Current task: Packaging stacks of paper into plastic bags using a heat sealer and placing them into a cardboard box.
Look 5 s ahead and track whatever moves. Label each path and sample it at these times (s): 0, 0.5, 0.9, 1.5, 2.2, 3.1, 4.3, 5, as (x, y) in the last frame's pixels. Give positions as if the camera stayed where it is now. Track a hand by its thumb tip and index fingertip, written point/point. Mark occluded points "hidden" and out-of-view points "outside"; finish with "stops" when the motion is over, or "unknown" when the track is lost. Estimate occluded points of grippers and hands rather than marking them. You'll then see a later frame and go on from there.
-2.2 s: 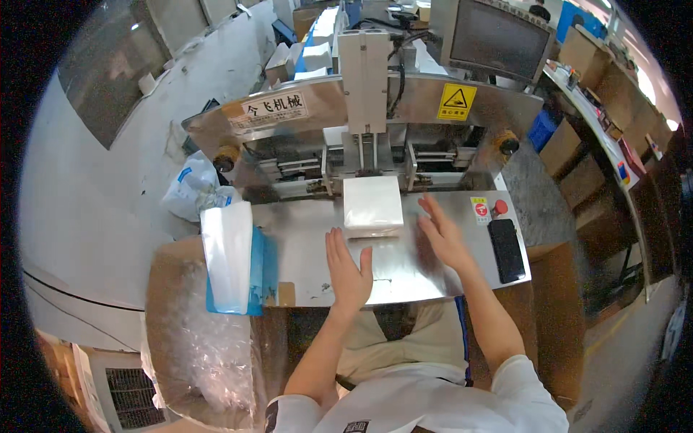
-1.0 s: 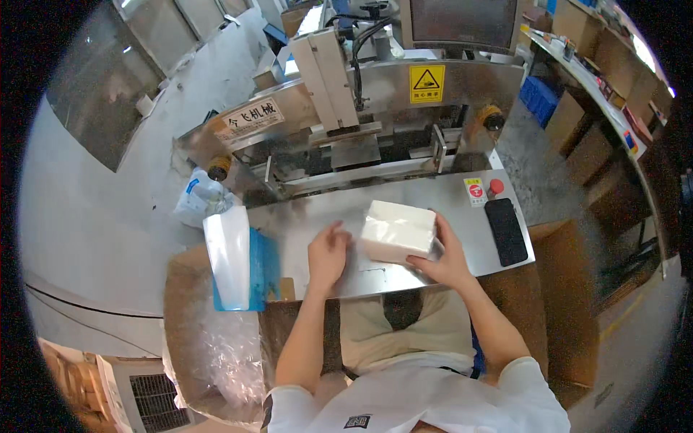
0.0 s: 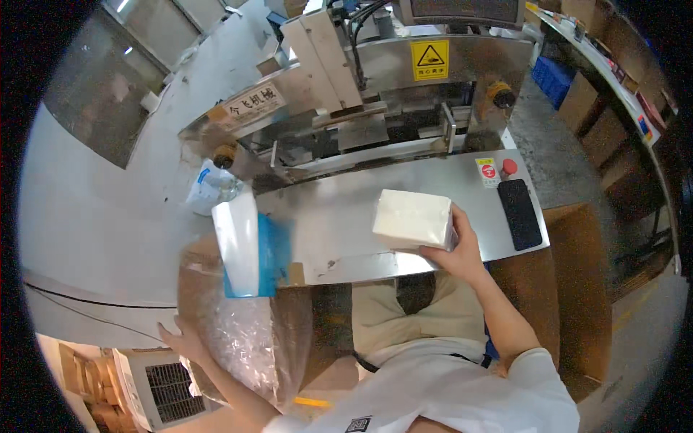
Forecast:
wrapped white paper stack: (414, 220) (396, 257) (559, 250) (534, 319) (540, 297) hidden hidden hidden
clear plastic bag: hidden hidden hidden hidden hidden (254, 195) (412, 258) (397, 192)
left hand: (173, 311)/(159, 315) (379, 256)/(374, 234) (469, 238)/(450, 195) (443, 238)/(435, 213) (431, 238)/(429, 234) (253, 222)/(257, 215) (387, 268)/(383, 265) (371, 179)/(370, 187)
right hand: (427, 249)/(445, 202) (449, 302)/(443, 287) (571, 262)/(577, 240) (541, 326)/(538, 330) (545, 286)/(549, 280) (499, 225)/(505, 189) (447, 278)/(449, 272) (425, 178)/(426, 178)

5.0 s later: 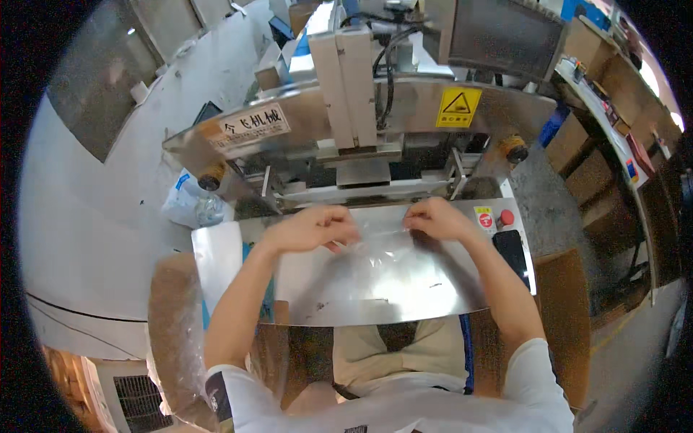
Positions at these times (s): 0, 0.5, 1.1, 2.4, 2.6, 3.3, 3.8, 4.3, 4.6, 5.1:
wrapped white paper stack: hidden hidden hidden (367, 219) (367, 219) (362, 220) (392, 263) (440, 277) (439, 276) (396, 294)
clear plastic bag: (381, 240) (375, 205) (365, 211) hidden hidden hidden hidden hidden hidden hidden
left hand: (355, 229)/(353, 235) (344, 172)/(346, 162) (385, 274)/(365, 252) (368, 268)/(327, 249) (370, 270)/(332, 249) (348, 219)/(340, 216) (362, 287)/(356, 256) (400, 206)/(390, 205) (385, 215)/(383, 211) (251, 353)/(255, 333)
right hand: (411, 224)/(411, 222) (410, 163)/(409, 162) (376, 186)/(383, 168) (380, 178)/(386, 151) (409, 219)/(418, 184) (383, 223)/(396, 206) (406, 289)/(423, 230) (449, 308)/(469, 255) (446, 308)/(468, 252) (420, 314)/(419, 290)

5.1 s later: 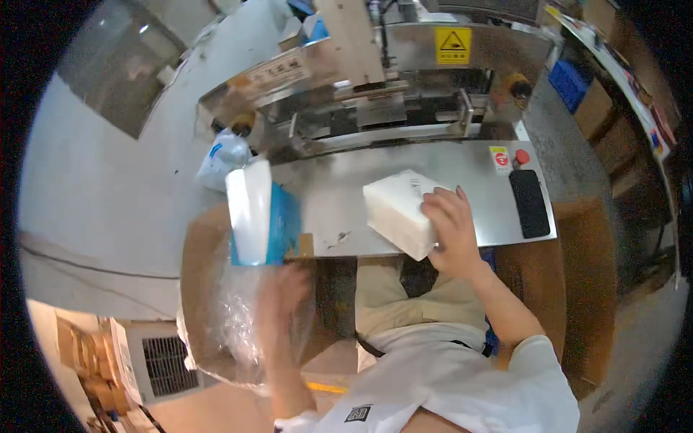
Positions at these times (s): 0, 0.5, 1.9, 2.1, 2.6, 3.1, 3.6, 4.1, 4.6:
wrapped white paper stack: (405, 213) (516, 250) (526, 311) hidden hidden hidden hidden hidden hidden
clear plastic bag: hidden hidden hidden hidden (257, 204) (390, 230) (409, 235) (393, 212) (387, 128)
left hand: (271, 280)/(277, 265) (502, 249)/(483, 187) (440, 213)/(439, 197) (402, 205)/(401, 193) (232, 196)/(232, 196) (364, 229)/(370, 226) (408, 243)/(413, 221) (369, 197)/(367, 200) (374, 119)/(374, 115)
right hand: (433, 241)/(426, 208) (528, 262)/(533, 229) (525, 308)/(528, 306) (566, 280)/(567, 273) (574, 247)/(575, 234) (406, 219)/(404, 196) (419, 241)/(424, 233) (432, 200)/(433, 198) (418, 115)/(421, 115)

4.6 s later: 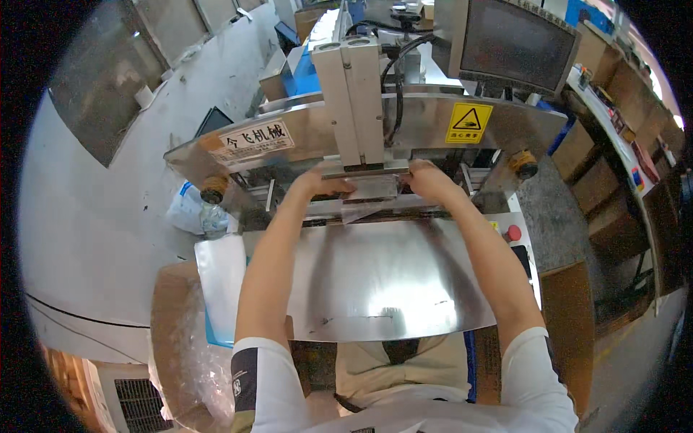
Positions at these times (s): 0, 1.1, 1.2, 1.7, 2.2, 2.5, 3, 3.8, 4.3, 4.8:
wrapped white paper stack: hidden hidden hidden hidden (372, 238) (372, 238) (372, 233) (428, 322) (575, 345) (497, 388)
clear plastic bag: (371, 198) (369, 229) (369, 235) (370, 229) hidden hidden hidden hidden hidden hidden
left hand: (357, 188)/(356, 181) (402, 290)/(381, 266) (401, 291)/(381, 268) (388, 287)/(354, 265) (377, 288)/(332, 269) (379, 287)/(339, 266) (345, 234)/(332, 227) (413, 299)/(385, 258) (347, 215)/(337, 210) (397, 279)/(387, 260)
right hand: (407, 184)/(409, 183) (376, 210)/(376, 186) (375, 208)/(375, 185) (373, 192)/(379, 178) (391, 206)/(390, 179) (432, 263)/(438, 227) (401, 236)/(412, 218) (448, 321)/(457, 283) (575, 346)/(590, 341) (499, 392)/(492, 394)

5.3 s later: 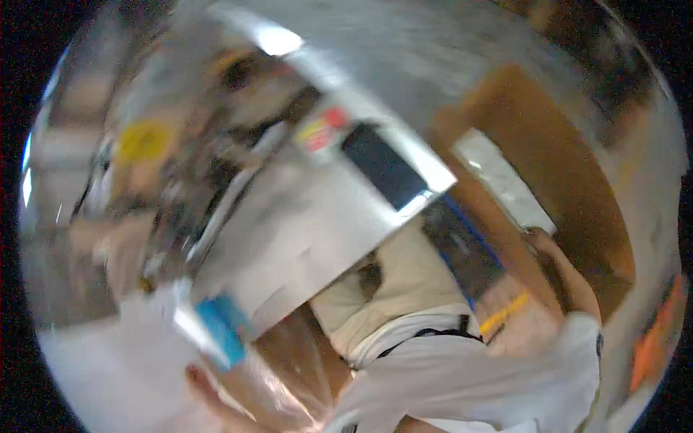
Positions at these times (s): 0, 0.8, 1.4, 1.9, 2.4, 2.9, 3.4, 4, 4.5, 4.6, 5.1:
clear plastic bag: hidden (211, 319) (285, 324) (297, 307) (265, 237) (246, 201) (241, 218) (242, 218) hidden hidden hidden
left hand: (200, 373)/(204, 363) (188, 320)/(188, 317) (287, 319)/(293, 313) (293, 322)/(294, 310) (245, 242)/(251, 240) (225, 194)/(225, 186) (292, 262)/(266, 255) (290, 263)/(259, 260) (280, 266)/(250, 266) (282, 266)/(250, 266) (274, 268)/(247, 268)
right hand: (531, 242)/(530, 235) (451, 190)/(438, 145) (268, 321)/(265, 315) (320, 309)/(318, 302) (274, 209)/(279, 204) (245, 183)/(243, 173) (238, 194)/(225, 175) (229, 184)/(219, 167) (233, 183)/(226, 163) (233, 195)/(217, 175) (330, 282)/(315, 257)

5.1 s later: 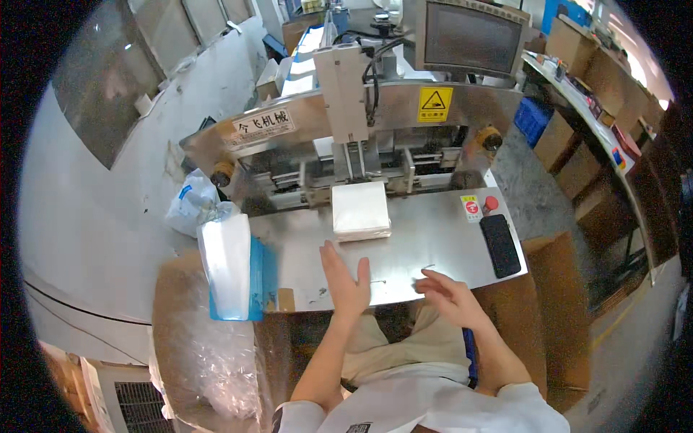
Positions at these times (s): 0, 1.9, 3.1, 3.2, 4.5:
wrapped white paper stack: (361, 210) (443, 264) (523, 376) (515, 377) hidden
left hand: (368, 261)/(332, 244) (178, 328)/(161, 323) (460, 261)/(453, 238) (456, 259)/(450, 236) (216, 240)/(198, 242)
right hand: (431, 294)/(426, 271) (449, 294)/(462, 250) (525, 373)/(530, 372) (518, 373)/(523, 372) (552, 291)/(552, 283)

